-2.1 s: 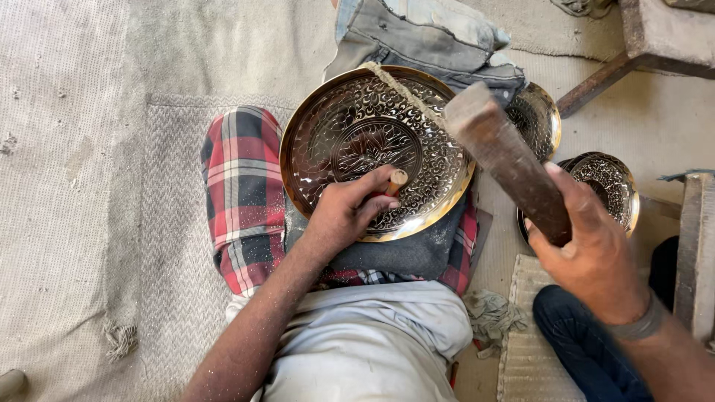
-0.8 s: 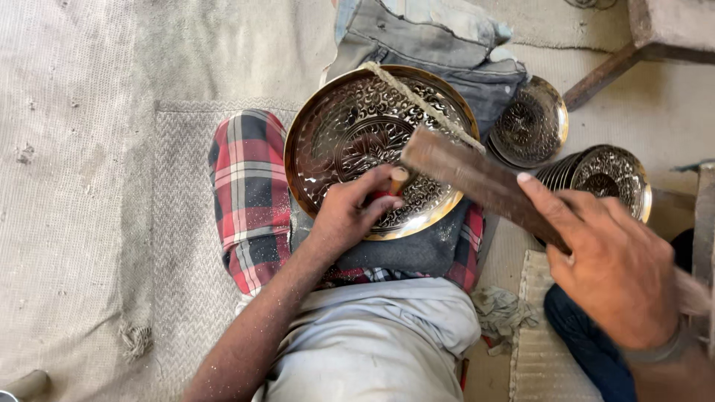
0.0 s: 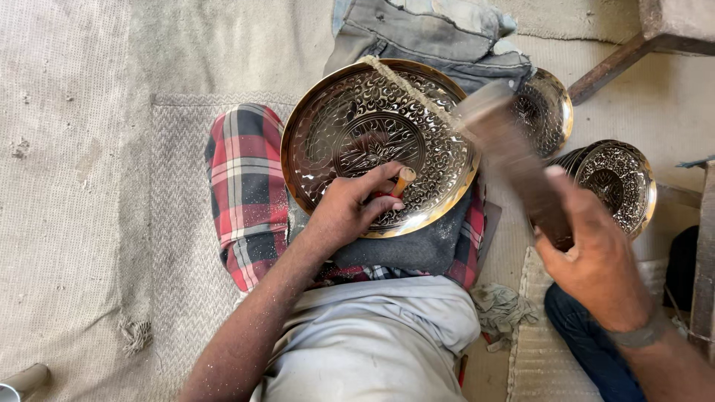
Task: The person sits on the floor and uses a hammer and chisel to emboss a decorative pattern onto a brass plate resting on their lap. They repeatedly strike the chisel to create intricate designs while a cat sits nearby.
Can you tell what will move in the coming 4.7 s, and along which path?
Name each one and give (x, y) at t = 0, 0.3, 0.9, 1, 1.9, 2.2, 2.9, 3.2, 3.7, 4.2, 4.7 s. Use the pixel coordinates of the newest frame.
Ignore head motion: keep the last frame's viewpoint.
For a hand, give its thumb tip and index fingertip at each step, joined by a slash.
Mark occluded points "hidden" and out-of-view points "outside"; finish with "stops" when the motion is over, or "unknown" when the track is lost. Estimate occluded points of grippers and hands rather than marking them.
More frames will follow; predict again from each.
long wooden mallet: (523, 174) (519, 206) (520, 208) (538, 219) (523, 243) (554, 238) (505, 243) (525, 246) (493, 246) (510, 260) (492, 257)
small orange-handled chisel: (399, 186) (402, 188) (403, 189) (405, 187) (414, 194) (416, 206) (414, 206) (415, 207) (415, 209) (412, 217) (411, 218)
left hand: (399, 208)/(400, 166) (400, 207)/(402, 164) (401, 209)/(407, 167) (401, 207)/(408, 165) (405, 215)/(424, 179) (407, 223)/(428, 187) (407, 224)/(429, 192) (404, 223)/(429, 194) (403, 223)/(430, 192) (401, 232)/(434, 204) (396, 233)/(428, 209)
right hand: (528, 238)/(543, 177) (535, 240)/(534, 184) (541, 252)/(545, 189) (543, 250)/(547, 189) (496, 279)/(529, 236) (504, 268)/(553, 233) (507, 276)/(544, 228) (502, 277)/(529, 232) (502, 282)/(526, 236) (490, 280)/(524, 249) (487, 283)/(522, 254)

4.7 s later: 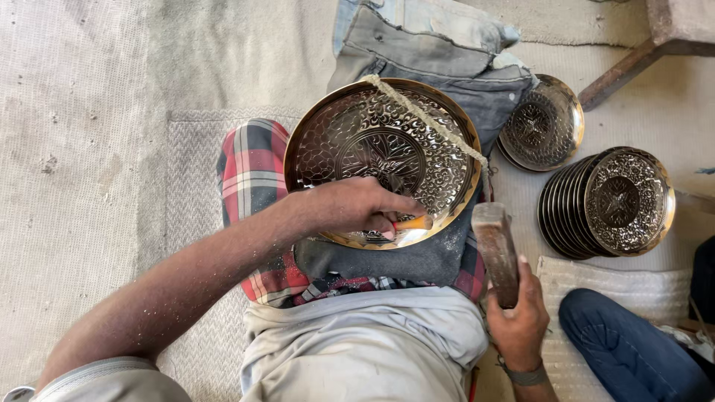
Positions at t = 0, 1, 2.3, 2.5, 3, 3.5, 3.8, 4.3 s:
long wooden mallet: (498, 261) (521, 267) (501, 188) (493, 149) (604, 197) (529, 182) (512, 201) (515, 214)
small orange-handled chisel: (409, 224) (409, 222) (357, 157) (359, 184) (388, 189) stops
left hand: (394, 240)/(425, 215) (396, 235)/(427, 210) (363, 181)/(363, 144) (365, 200)/(359, 165) (386, 208)/(392, 170) (388, 205)/(399, 168) stops
right hand: (494, 288)/(528, 257) (487, 297)/(517, 256) (462, 236)/(501, 199) (461, 192)/(506, 144) (500, 202)/(540, 172) (516, 223)/(532, 182) (528, 232)/(537, 192) (522, 232)/(536, 191)

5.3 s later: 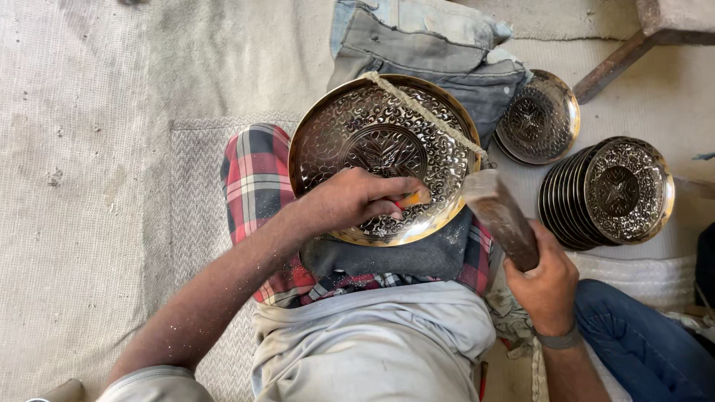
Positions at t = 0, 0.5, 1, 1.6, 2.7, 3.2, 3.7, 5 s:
long wooden mallet: (505, 226) (520, 225) (512, 236) (505, 237) (488, 242) (497, 237) (533, 239) (581, 185)
small orange-handled chisel: (409, 201) (411, 202) (412, 203) (412, 206) (411, 217) (415, 213) (414, 216) (340, 185)
left hand: (400, 216)/(424, 183) (403, 220)/(427, 186) (404, 219)/(431, 187) (402, 221)/(427, 191) (403, 233)/(431, 199) (405, 230)/(432, 199) (402, 227)/(432, 199) (362, 194)/(337, 173)
right hand: (509, 252)/(530, 220) (516, 250)/(531, 222) (518, 253)/(542, 219) (521, 263)/(540, 226) (499, 275)/(516, 244) (508, 259)/(529, 231) (508, 268)/(531, 233) (473, 225)/(513, 185)

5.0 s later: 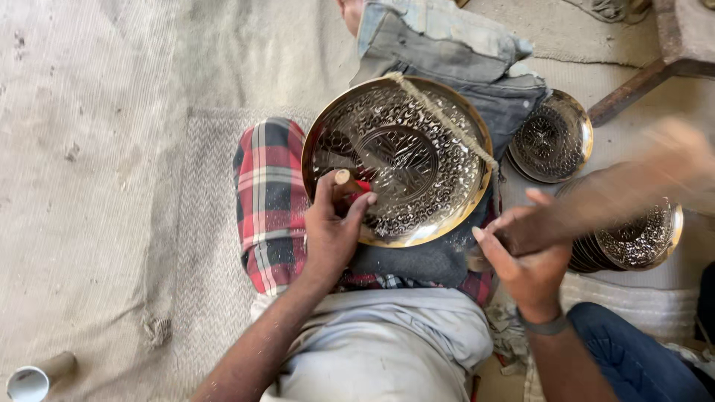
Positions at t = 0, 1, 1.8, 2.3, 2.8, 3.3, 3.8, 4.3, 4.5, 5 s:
long wooden mallet: (587, 201) (460, 180) (459, 170) (482, 160) (509, 201) (502, 179) (491, 198) (595, 151) (508, 180) (518, 193)
small orange-handled chisel: (350, 184) (354, 191) (351, 185) (355, 186) (377, 193) (382, 188) (384, 190) (384, 188) (374, 179) (396, 195)
left hand: (371, 195)/(349, 172) (362, 198)/(347, 172) (362, 198)/(348, 170) (367, 199)/(352, 169) (382, 207)/(381, 171) (382, 206)/(383, 173) (382, 207)/(386, 172) (385, 210)/(382, 173) (383, 200)/(381, 162) (386, 215)/(401, 181)
right hand: (478, 233)/(520, 197) (511, 197)/(451, 152) (520, 207)/(463, 153) (504, 218)/(506, 130) (520, 234)/(512, 163) (506, 237)/(501, 176) (520, 248)/(508, 178) (499, 226)/(507, 182) (510, 238)/(532, 179) (498, 247)/(519, 208)

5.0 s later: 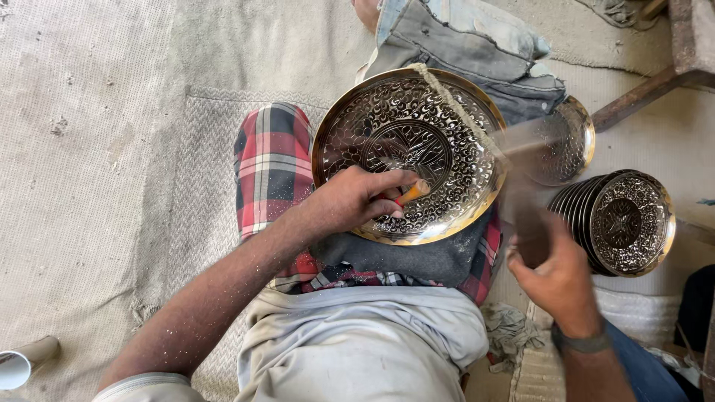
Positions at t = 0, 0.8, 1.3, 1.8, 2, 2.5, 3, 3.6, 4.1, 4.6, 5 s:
long wooden mallet: (531, 201) (496, 228) (508, 226) (492, 230) (475, 241) (480, 153) (457, 152) (502, 170) (463, 154) (464, 163) (511, 166)
small orange-handled chisel: (410, 194) (412, 198) (412, 199) (414, 206) (415, 209) (350, 197) (348, 193) (354, 195) (352, 194) (352, 193) (356, 182)
left hand: (397, 214)/(416, 180) (401, 217)/(421, 181) (397, 219)/(420, 186) (399, 224)/(422, 193) (400, 217)/(430, 190) (364, 215)/(344, 188) (364, 210)/(345, 183) (366, 211)/(348, 181) (364, 211)/(348, 180) (363, 211)/(347, 179) (375, 203)/(361, 168)
right hand: (505, 253)/(530, 216) (516, 266)/(529, 224) (512, 266)/(532, 230) (503, 266)/(522, 232) (489, 280)/(506, 241) (466, 224)/(484, 180) (487, 185)/(464, 124) (502, 183)/(480, 133) (507, 185)/(475, 132) (496, 186)/(479, 136) (502, 230)/(521, 182)

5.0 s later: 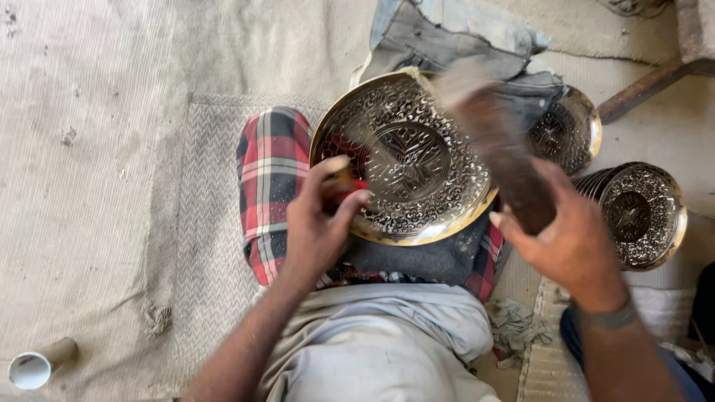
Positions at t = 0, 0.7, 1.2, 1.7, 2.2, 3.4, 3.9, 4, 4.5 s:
long wooden mallet: (505, 156) (477, 262) (536, 264) (513, 259) (515, 265) (518, 137) (537, 147) (445, 160) (502, 176)
small orange-handled chisel: (347, 180) (422, 229) (423, 221) (422, 221) (421, 223) (386, 171) (365, 187) stops
left hand: (367, 200)/(351, 166) (404, 241)/(445, 223) (408, 235)/(441, 211) (408, 236)/(439, 215) (405, 235)/(439, 216) (390, 193)/(384, 155) (375, 205)/(359, 174) stops
right hand: (498, 223)/(515, 172) (492, 284)/(511, 271) (500, 280)/(527, 262) (500, 287)/(526, 261) (492, 291)/(516, 259) (478, 190)/(514, 166) (471, 196)/(503, 157) (466, 217)/(481, 164) (501, 195)/(484, 147)

